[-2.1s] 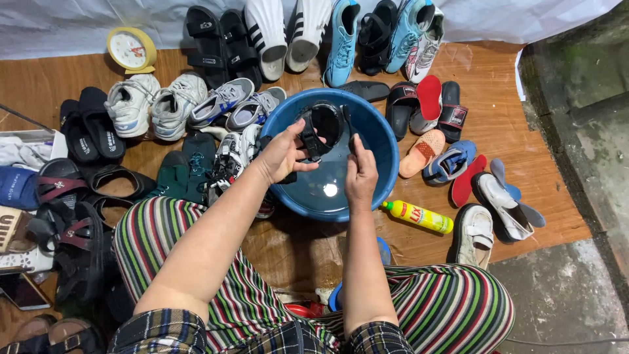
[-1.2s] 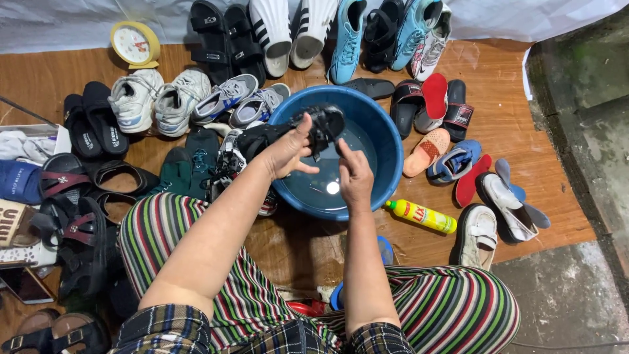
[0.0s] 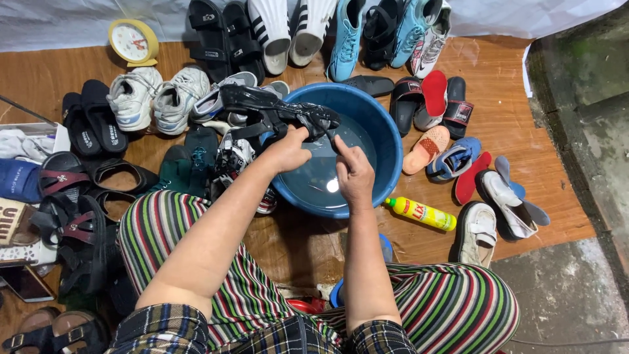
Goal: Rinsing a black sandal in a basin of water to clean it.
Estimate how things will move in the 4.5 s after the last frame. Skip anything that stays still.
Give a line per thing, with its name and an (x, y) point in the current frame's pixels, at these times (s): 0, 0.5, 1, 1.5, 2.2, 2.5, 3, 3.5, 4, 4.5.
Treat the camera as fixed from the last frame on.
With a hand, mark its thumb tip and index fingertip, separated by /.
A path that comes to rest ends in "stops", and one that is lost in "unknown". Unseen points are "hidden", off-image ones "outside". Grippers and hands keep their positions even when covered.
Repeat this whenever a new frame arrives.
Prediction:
black strap sandal: (280, 111) (285, 120) (288, 119) (278, 113) (297, 125) (301, 137) (297, 127) (267, 121) stops
dark toothbrush: (330, 136) (335, 134) (329, 139) (332, 143) (330, 136) (342, 127) (335, 133) (325, 144) (329, 139) (323, 150)
left hand: (308, 159)/(311, 136) (310, 155)/(318, 131) (306, 135)/(305, 127) (303, 129)/(298, 123) (293, 115)/(289, 115) (301, 137)/(298, 132) (293, 120)/(291, 118) (301, 132)/(288, 125) (302, 139)/(298, 127) (301, 134)/(296, 121)
right hand: (341, 158)/(337, 137) (344, 156)/(342, 134) (348, 159)/(340, 141) (351, 160)/(344, 145) (342, 158)/(340, 140) (353, 153)/(353, 134) (347, 157)/(345, 139) (343, 162)/(334, 148) (348, 158)/(337, 140) (343, 166)/(331, 153)

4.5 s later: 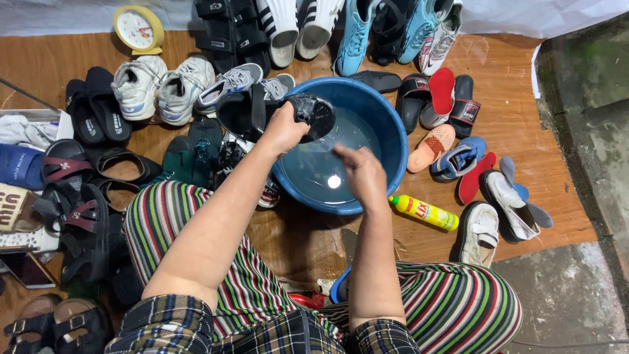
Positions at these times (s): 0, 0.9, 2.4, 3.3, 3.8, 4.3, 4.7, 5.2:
black strap sandal: (271, 112) (323, 119) (325, 113) (312, 102) (315, 118) stops
dark toothbrush: (327, 146) (363, 139) (337, 141) (369, 126) (355, 135) (336, 143) (335, 144) (365, 128)
left hand: (305, 129)/(300, 115) (315, 138)/(316, 141) (295, 113)/(295, 98) (282, 99)/(279, 88) (291, 110)/(289, 98) (288, 107)/(286, 93) (286, 105)/(285, 91) (290, 108)/(290, 96)
right hand: (347, 162)/(335, 149) (347, 147)/(384, 120) (342, 151)/(338, 140) (379, 154)/(378, 135) (360, 151)/(358, 134) (346, 157)/(340, 144) (345, 157)/(339, 144) (369, 148)/(371, 131)

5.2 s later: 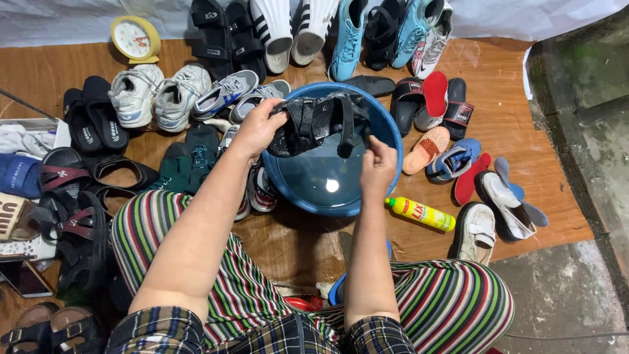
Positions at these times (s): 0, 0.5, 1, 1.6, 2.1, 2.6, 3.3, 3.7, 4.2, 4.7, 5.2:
black strap sandal: (316, 123) (318, 110) (330, 113) (333, 104) (325, 102) (330, 104) (336, 111) (332, 109) (339, 105) (334, 109) (332, 115)
dark toothbrush: (366, 133) (346, 140) (392, 142) (380, 94) (366, 92) (359, 110) (325, 123) (327, 123) (393, 95) (385, 100) (387, 113)
left hand: (291, 114)/(291, 102) (290, 111)/(288, 97) (291, 119)/(298, 91) (296, 120)/(306, 91) (292, 119)/(299, 91) (294, 122)/(299, 93) (304, 124)/(310, 102) (300, 122)/(306, 98) (298, 123)/(303, 98) (292, 123)/(298, 101) (292, 122)/(290, 109)
right hand: (370, 153)/(372, 136) (358, 158)/(352, 141) (415, 164)/(408, 140) (386, 132)/(386, 107) (374, 130)/(372, 107) (368, 145)/(362, 122) (344, 156)/(333, 130) (342, 155)/(332, 133) (394, 128)/(396, 108) (388, 132)/(389, 113) (386, 131)/(391, 113)

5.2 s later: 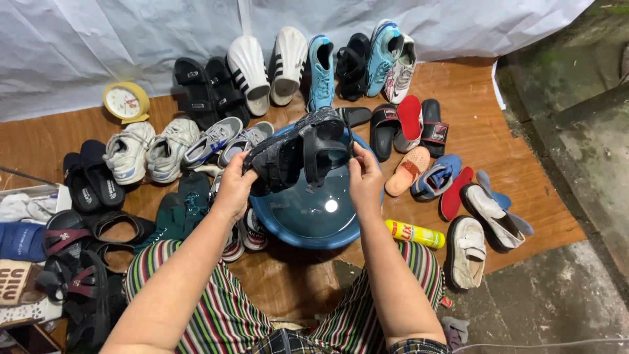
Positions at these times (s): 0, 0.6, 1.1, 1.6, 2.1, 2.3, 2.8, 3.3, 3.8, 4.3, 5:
black strap sandal: (298, 152) (295, 147) (298, 156) (298, 148) (291, 145) (286, 146) (283, 158) (274, 148) (273, 142) stops
dark toothbrush: (351, 144) (330, 147) (332, 148) (330, 150) (321, 154) (334, 144) (326, 167) (346, 136) (318, 211) (294, 166) (296, 163)
left hand: (260, 165)/(258, 153) (269, 171)/(273, 168) (269, 177)/(274, 180) (267, 172)/(272, 177) (262, 172)/(265, 171) (253, 162)/(252, 150) (242, 158)/(243, 143) (240, 153)/(238, 140) (247, 155)/(241, 145) (255, 150)/(248, 144) (247, 147)/(243, 142)
right hand: (353, 160)/(354, 144) (333, 171)/(334, 152) (336, 173)/(335, 153) (335, 172)/(332, 153) (329, 177)/(326, 158) (347, 165)/(338, 145) (340, 177)/(330, 166) (364, 157)/(360, 141) (335, 212)/(335, 216) (311, 188)/(300, 172) (313, 185)/(302, 170)

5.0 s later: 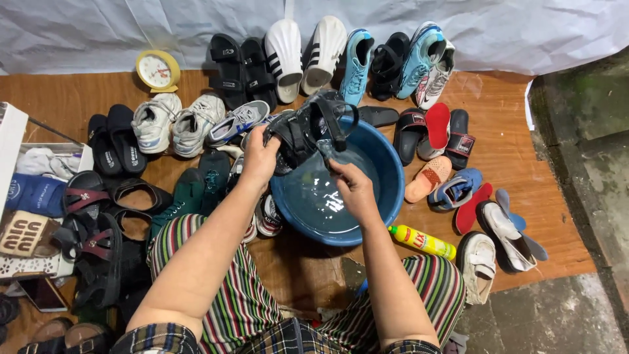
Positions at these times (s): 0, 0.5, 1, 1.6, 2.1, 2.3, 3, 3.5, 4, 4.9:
black strap sandal: (307, 132) (310, 142) (303, 135) (308, 138) (312, 142) (314, 145) (313, 150) (313, 146) (309, 134) (318, 140)
dark toothbrush: (323, 154) (323, 166) (322, 158) (363, 141) (348, 152) (361, 145) (328, 172) (328, 165) (356, 159) (350, 146)
left hand: (277, 132)/(272, 127) (286, 141)/(281, 132) (276, 135)/(273, 129) (280, 137)/(279, 129) (284, 142)/(281, 134) (287, 144)/(283, 134) (288, 142)/(287, 134) (291, 150)/(284, 132) (279, 145)/(279, 122) (290, 153)/(293, 131)
right hand: (337, 178)/(329, 162) (332, 180)/(326, 169) (341, 180)/(335, 168) (369, 164)/(369, 150) (354, 169)/(349, 155) (366, 164)/(364, 150) (335, 185)/(327, 174) (338, 181)/(333, 168) (374, 181)/(368, 170) (359, 171)/(357, 148)

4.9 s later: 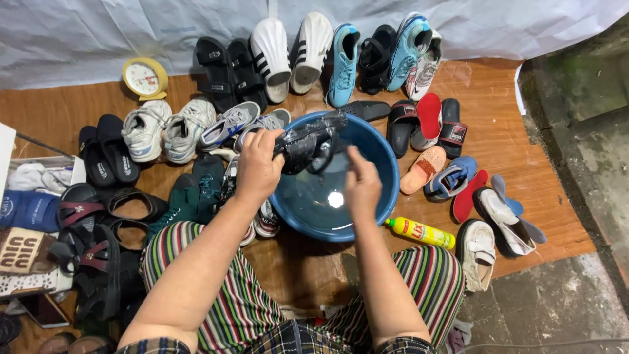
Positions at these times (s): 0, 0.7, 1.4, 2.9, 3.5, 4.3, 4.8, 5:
dark toothbrush: (343, 146) (333, 150) (330, 149) (337, 147) (361, 135) (345, 144) (338, 147) (333, 150)
left hand: (282, 155)/(284, 133) (286, 156)/(288, 135) (282, 155)/(286, 132) (288, 159)/(290, 137) (285, 158)/(286, 137) (284, 160)/(285, 140) (275, 159)/(274, 140) (270, 151)/(266, 138)
right hand: (353, 170)/(349, 147) (340, 179)/(335, 156) (347, 179)/(337, 156) (344, 179)/(337, 154) (364, 168)/(366, 145) (350, 174)/(350, 149) (346, 178)/(343, 154) (342, 181)/(339, 156)

